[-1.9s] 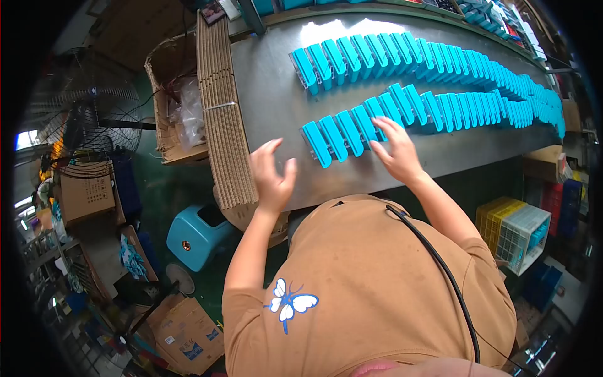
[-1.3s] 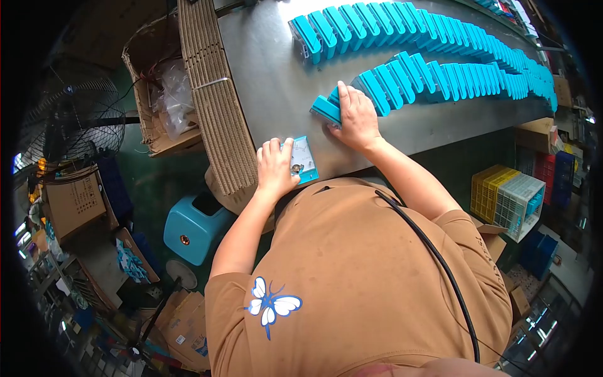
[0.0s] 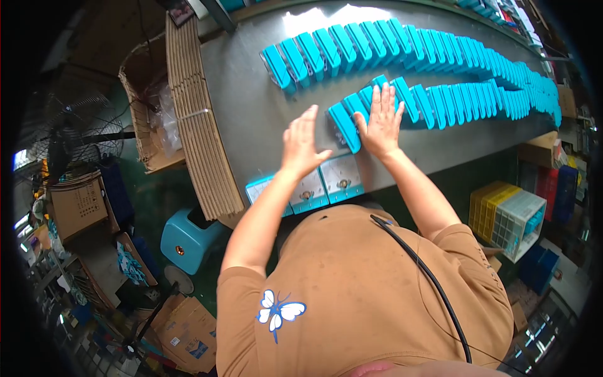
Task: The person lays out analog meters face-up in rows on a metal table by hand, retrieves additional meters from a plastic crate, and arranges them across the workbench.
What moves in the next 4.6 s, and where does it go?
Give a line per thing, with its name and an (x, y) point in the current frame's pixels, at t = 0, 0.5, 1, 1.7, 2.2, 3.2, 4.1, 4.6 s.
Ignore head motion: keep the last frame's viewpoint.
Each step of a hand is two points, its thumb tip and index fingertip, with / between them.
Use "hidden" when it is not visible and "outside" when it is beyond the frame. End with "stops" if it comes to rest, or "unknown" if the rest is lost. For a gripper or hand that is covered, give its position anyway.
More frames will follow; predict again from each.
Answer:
teal analog meter: (343, 128) (268, 122) (262, 164) (253, 160) stops
teal analog meter: (369, 101) (358, 102) (299, 163) (290, 144) stops
teal analog meter: (357, 111) (347, 116) (290, 142) (329, 135) stops
teal analog meter: (275, 67) (275, 67) (275, 67) (275, 67) (248, 98) (246, 121) (241, 119) (241, 119)
teal analog meter: (310, 54) (310, 54) (310, 54) (310, 54) (291, 47) (276, 102) stops
teal analog meter: (293, 59) (293, 59) (293, 59) (293, 59) (280, 60) (313, 91) stops
teal analog meter: hidden hidden hidden (323, 44) (323, 44) (323, 44) (251, 47) (230, 93)
teal analog meter: hidden hidden hidden hidden hidden (360, 42) (343, 30) (254, 68)
teal analog meter: hidden hidden hidden hidden hidden (344, 46) (327, 40) (251, 51)
left hand: (328, 150)/(315, 107) (273, 140)/(246, 108) (257, 175)/(258, 136) (270, 133)/(254, 97) (241, 110)/(239, 76) (251, 130)/(253, 87) (243, 63)/(243, 30) (236, 95)/(230, 57)
right hand: (357, 112)/(379, 87) (351, 132)/(366, 87) (294, 146)/(309, 130) (324, 84)/(329, 61) (285, 76)/(297, 35) (320, 92)/(335, 83) (331, 56)/(351, 22) (256, 46)/(278, 43)

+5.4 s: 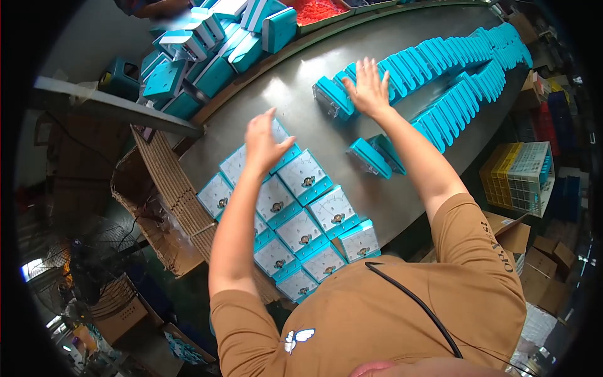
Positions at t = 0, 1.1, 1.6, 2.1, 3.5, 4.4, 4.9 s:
teal analog meter: (333, 98) (202, 156) (190, 166) stops
teal analog meter: (356, 76) (230, 143) (218, 135) stops
teal analog meter: (345, 86) (215, 123) (248, 112) stops
teal analog meter: (369, 158) hidden hidden hidden (398, 221) (387, 220) (385, 222)
teal analog meter: hidden hidden hidden hidden (375, 139) (409, 200) (409, 200)
teal analog meter: hidden hidden hidden hidden (376, 157) (427, 180) (432, 181)
left hand: (290, 139)/(273, 109) (207, 162)/(188, 145) (218, 155)/(194, 144) (231, 161)/(208, 142) (401, 234)/(400, 204) (393, 227)/(393, 193) (406, 148)/(396, 128)
right hand: (342, 80)/(360, 60) (212, 122)/(232, 108) (246, 112)/(265, 94) (255, 122)/(258, 88) (383, 170)/(388, 129) (435, 182)/(437, 169) (425, 130)/(438, 103)

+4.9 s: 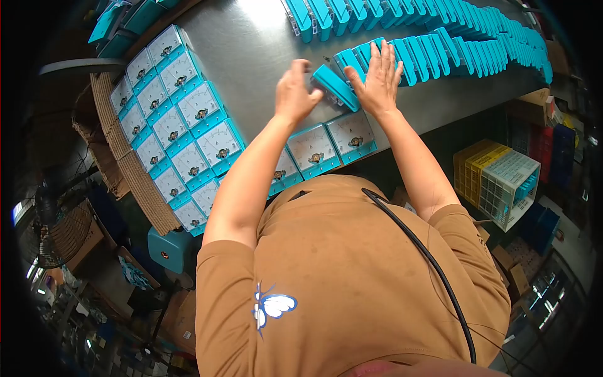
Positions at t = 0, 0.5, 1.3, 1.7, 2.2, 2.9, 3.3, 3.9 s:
teal analog meter: (334, 88) (332, 86) (260, 130) (252, 127) stops
teal analog meter: (351, 66) (351, 66) (319, 91) (331, 91) stops
teal analog meter: (298, 16) (298, 16) (298, 16) (298, 16) (270, 40) (241, 88) (231, 86) (231, 86)
teal analog meter: hidden (315, 8) (315, 8) (315, 8) (315, 8) (311, 35) (316, 51) (316, 51)
teal analog meter: hidden hidden (381, 58) (381, 58) (381, 58) (381, 58) (381, 58) (301, 11)
left hand: (318, 90)/(307, 64) (341, 104)/(311, 68) (264, 138)/(260, 89) (275, 92)/(262, 57) (264, 53)/(253, 19) (231, 93)/(246, 50) (301, 72)/(302, 34) (297, 31)/outside
right hand: (342, 71)/(375, 43) (339, 73)/(374, 42) (326, 88)/(332, 77) (340, 72)/(345, 55) (304, 22)/outside (315, 32)/(338, 18) (391, 44)/(406, 25) (391, 73)/(417, 44)

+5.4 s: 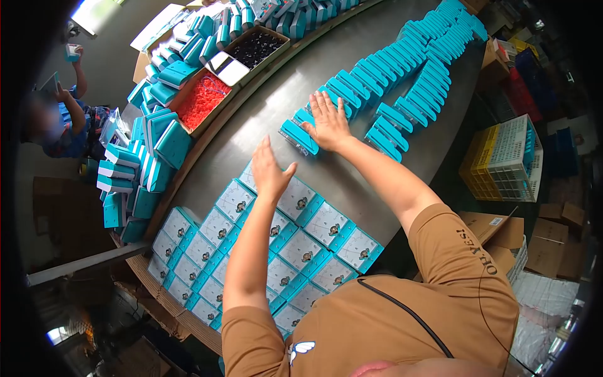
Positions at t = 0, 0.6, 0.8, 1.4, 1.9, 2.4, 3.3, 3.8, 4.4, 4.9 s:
teal analog meter: (299, 138) (197, 193) (195, 201) (192, 204) (192, 204) (192, 204) (192, 204) hidden hidden hidden
teal analog meter: hidden (304, 116) (247, 117) (207, 176) stops
teal analog meter: (306, 121) (298, 132) (238, 133) (228, 135) (232, 152) stops
teal analog meter: hidden hidden hidden hidden hidden (382, 147) (382, 147) (389, 151) (386, 214) (383, 216)
teal analog meter: hidden hidden hidden hidden hidden hidden (413, 124) (415, 159) (415, 195) (399, 195)
teal analog meter: hidden hidden hidden hidden hidden hidden (383, 129) (383, 129) (404, 179) (416, 170)
left hand: (292, 162)/(267, 138) (202, 203)/(181, 180) (207, 204)/(182, 192) unknown
right hand: (303, 122)/(313, 95) (308, 140)/(302, 104) (242, 145)/(249, 105) (229, 138)/(245, 119) (280, 182)/(278, 167) (352, 238)/(345, 231) (441, 169)/(436, 160) (386, 134)/(388, 104) (415, 175)/(408, 163) (421, 166)/(417, 153)

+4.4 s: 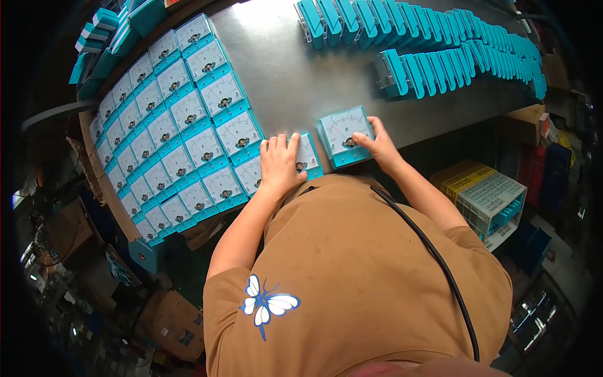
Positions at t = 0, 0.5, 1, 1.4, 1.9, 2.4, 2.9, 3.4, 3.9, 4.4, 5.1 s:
teal analog meter: (347, 156) (332, 147) stops
teal analog meter: (345, 133) (368, 134) stops
teal analog meter: (392, 73) (392, 73) (392, 73) (327, 65) (283, 122) (276, 121) stops
teal analog meter: (425, 74) (425, 74) (416, 64) (408, 56) (319, 119) (315, 105) stops
teal analog meter: (412, 75) (412, 75) (412, 75) (399, 64) (312, 95) (353, 92) stops
teal analog meter: (309, 21) (309, 21) (309, 21) (309, 21) (309, 21) (309, 21) (285, 36) (261, 76) (264, 79) (261, 75) (261, 75)
teal analog meter: hidden hidden (344, 14) (344, 14) (344, 14) (344, 14) (344, 14) (316, 63) (298, 64) stops
teal analog meter: hidden hidden (327, 17) (327, 17) (327, 17) (327, 17) (327, 17) (304, 41) (343, 54) (336, 50) (336, 50)
teal analog meter: hidden hidden hidden hidden hidden hidden hidden (361, 17) (361, 17) (361, 17) (250, 40)
teal analog meter: hidden hidden hidden hidden hidden hidden hidden hidden (394, 15) (378, 4) outside
teal analog meter: hidden hidden hidden hidden hidden hidden hidden hidden (377, 15) (377, 15) outside
left hand: (299, 170)/(296, 135) (298, 170)/(311, 128) (368, 97)/(365, 54) (329, 79)/(310, 45) (283, 128)/(282, 87) (290, 109)/(286, 67) (286, 51)/(268, 18) (263, 92)/(263, 54) (262, 93)/(275, 48) (340, 36)/(327, 3) (247, 52)/(241, 22)
right hand: (354, 134)/(359, 120) (374, 133)/(380, 118) (409, 67)/(428, 54) (395, 78)/(418, 47) (317, 95)/(330, 84) (360, 85)/(375, 61) (313, 22)/outside (309, 41)/(323, 26) (353, 51)/(366, 49) (380, 13)/(399, 5) (344, 4)/outside

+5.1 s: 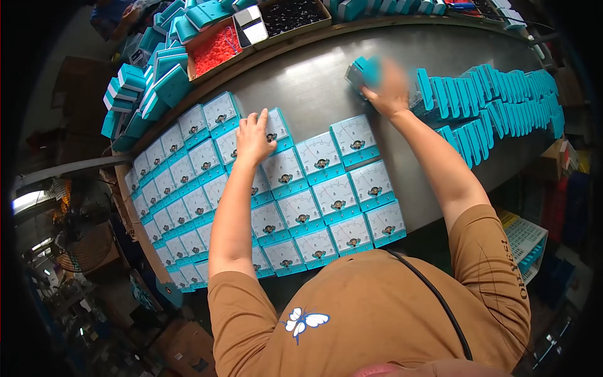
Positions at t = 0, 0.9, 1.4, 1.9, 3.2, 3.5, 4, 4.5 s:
teal analog meter: (372, 70) (301, 116) stops
teal analog meter: (359, 77) (338, 101) stops
teal analog meter: hidden (422, 93) (422, 93) (422, 93) (375, 59) (255, 93) (220, 113) (220, 113)
teal analog meter: hidden hidden hidden hidden (448, 87) (432, 83) (286, 87) (276, 82)
teal analog meter: hidden hidden hidden hidden (433, 94) (422, 93) (280, 67) (318, 66)
left hand: (272, 143)/(264, 110) (284, 136)/(266, 117) (282, 134)/(259, 118) (387, 193)/(372, 165) (375, 71)/(357, 36) (255, 101)/(251, 68) (216, 116)/(198, 112) (287, 104)/(273, 83)
right hand: (362, 88)/(379, 57) (351, 101)/(337, 89) unknown

